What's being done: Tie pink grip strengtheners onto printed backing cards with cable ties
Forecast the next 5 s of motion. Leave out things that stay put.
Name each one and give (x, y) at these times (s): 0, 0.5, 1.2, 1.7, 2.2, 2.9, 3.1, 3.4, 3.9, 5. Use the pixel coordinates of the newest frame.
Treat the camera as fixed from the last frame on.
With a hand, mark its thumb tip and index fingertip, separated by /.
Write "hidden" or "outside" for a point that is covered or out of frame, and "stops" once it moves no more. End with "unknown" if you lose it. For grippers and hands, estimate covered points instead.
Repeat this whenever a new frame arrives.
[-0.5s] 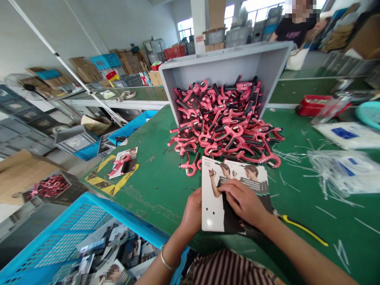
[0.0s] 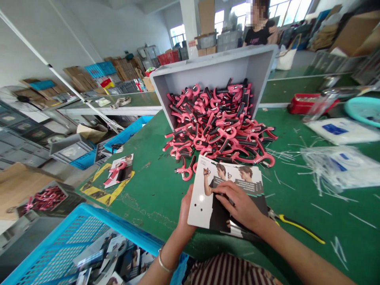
printed backing card: (211, 196) (219, 196) (236, 190) (237, 206) (236, 221) (231, 215) (232, 212) (231, 209) (232, 211) (233, 218)
white cable tie: hidden hidden hidden (288, 152) (249, 171) (229, 184) (223, 180) (224, 173) (223, 177) (217, 181)
left hand: (205, 195)/(206, 190) (216, 200)/(210, 186) (226, 187)/(224, 184) (212, 188)/(209, 181) (208, 198)/(213, 191) (207, 193)/(211, 185) (206, 186)/(211, 180) (212, 187)/(212, 184) (210, 198)/(210, 199) (205, 203)/(213, 197)
right hand: (220, 196)/(213, 192) (220, 194)/(219, 195) (275, 153)/(277, 151) (292, 160)/(290, 164) (248, 175)/(250, 181) (223, 186)/(221, 187) (217, 185)/(218, 186) (219, 179)/(220, 181) (218, 181)/(219, 183) (214, 184)/(216, 185)

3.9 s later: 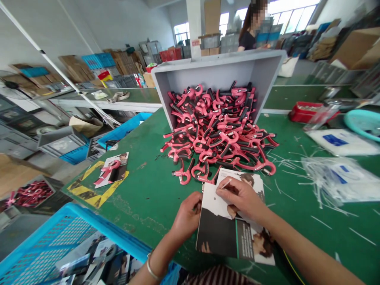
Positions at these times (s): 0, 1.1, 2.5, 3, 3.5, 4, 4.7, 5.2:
printed backing card: (233, 224) (234, 233) (232, 232) (234, 235) (229, 240) (234, 222) (234, 206) (233, 209)
pink grip strengthener: (261, 166) (261, 166) (261, 166) (261, 166) (261, 166) (261, 166) (270, 170) (232, 205)
white cable tie: (224, 186) (219, 191) (213, 195) (211, 207) (214, 245) (232, 252) (238, 229) (240, 231)
left hand: (209, 208)/(209, 209) (204, 213)/(213, 207) (209, 213)/(213, 213) (211, 218)/(205, 201) (199, 211)/(201, 200) (210, 218)/(206, 210) (211, 198)/(209, 184) (221, 205)/(224, 196)
right hand: (219, 190)/(220, 193) (215, 195)/(217, 195) (213, 200)/(211, 201) (212, 217)/(210, 207) (208, 221)/(207, 223) (280, 163)/(265, 158) (282, 175)/(277, 176) (245, 206)/(247, 206)

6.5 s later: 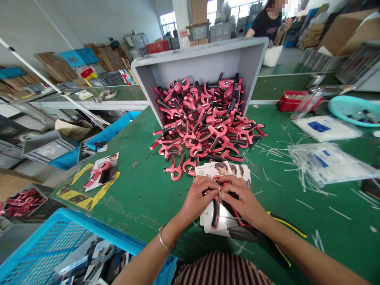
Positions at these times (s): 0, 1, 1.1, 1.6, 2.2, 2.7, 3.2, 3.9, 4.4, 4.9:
printed backing card: (223, 202) (215, 205) (214, 204) (210, 203) (211, 202) (211, 211) (210, 209) (210, 213) (211, 209) (210, 216)
pink grip strengthener: (221, 196) (214, 196) (214, 196) (212, 196) (211, 196) (211, 201) (211, 200) (209, 200) (210, 198) (209, 206)
white cable tie: hidden hidden hidden (210, 208) (206, 213) (206, 211) (207, 212) (204, 213) (202, 213) hidden
left hand: (219, 191)/(222, 190) (211, 218)/(205, 210) (207, 216)/(205, 213) (208, 211)/(211, 205) (198, 211)/(198, 208) (201, 214)/(204, 213) (202, 214)/(205, 214) (201, 218)/(203, 222) (202, 214)/(202, 209) unknown
right hand: (220, 193)/(221, 199) (221, 221)/(221, 219) (218, 222)/(217, 221) (214, 209)/(213, 211) (220, 218)/(215, 218) (212, 214)/(212, 216) (213, 214)/(214, 216) (209, 216)/(207, 219) (211, 220)/(210, 226) unknown

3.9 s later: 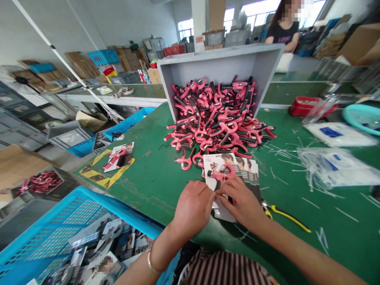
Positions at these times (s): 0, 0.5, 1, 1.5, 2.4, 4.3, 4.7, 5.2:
printed backing card: (224, 184) (223, 182) (219, 188) (215, 193) (217, 192) (126, 159) (124, 161) (124, 161)
pink grip strengthener: (223, 177) (222, 177) (218, 183) (214, 189) (217, 187) (125, 159) stops
yellow-handled cutting pliers: (274, 211) (274, 211) hidden hidden (238, 193) (277, 215) (273, 207) (273, 207)
left hand: (213, 195)/(213, 200) (211, 196)/(212, 191) unknown

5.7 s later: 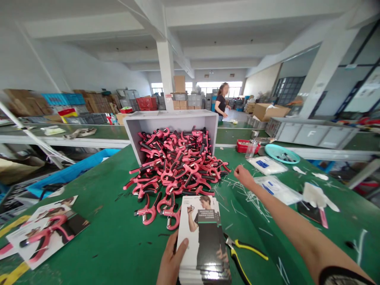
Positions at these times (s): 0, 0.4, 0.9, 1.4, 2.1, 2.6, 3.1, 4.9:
printed backing card: (200, 233) (200, 231) (200, 226) (200, 226) (189, 225) (171, 241) (172, 241) (174, 242)
white cable tie: (233, 173) (232, 217) (197, 229) (198, 229) (220, 214) (182, 218) (178, 223) (170, 235)
left hand: (185, 237)/(182, 226) (181, 238)/(182, 224) (189, 248)/(192, 249) (189, 258)/(191, 266) (174, 232)/(174, 224) (146, 246)/(155, 240) (165, 247)/(164, 241) (168, 249)/(167, 255)
right hand: (231, 171)/(232, 168) (219, 197)/(220, 196) (199, 237)/(197, 236) (191, 246)/(194, 252) (209, 219)/(207, 220) (176, 222)/(177, 224) (176, 224)/(175, 226) (176, 236)/(169, 239)

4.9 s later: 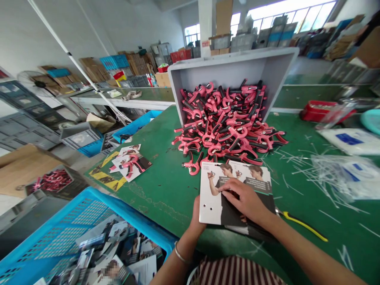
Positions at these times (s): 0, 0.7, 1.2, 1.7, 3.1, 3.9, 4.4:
white cable tie: (220, 189) (222, 186) (227, 188) (228, 188) (225, 188) (225, 192) (225, 192)
left hand: (216, 199)/(214, 202) (215, 193)/(213, 191) (221, 198)/(220, 197) (220, 196)/(216, 199) (218, 194)/(216, 195) (217, 198)/(216, 199) (217, 198)/(216, 198)
right hand: (225, 191)/(219, 192) (229, 188)/(223, 188) (232, 188)/(226, 188) (233, 187)/(227, 188) (230, 192)/(227, 186) (231, 195)/(227, 193) (229, 196)/(227, 196)

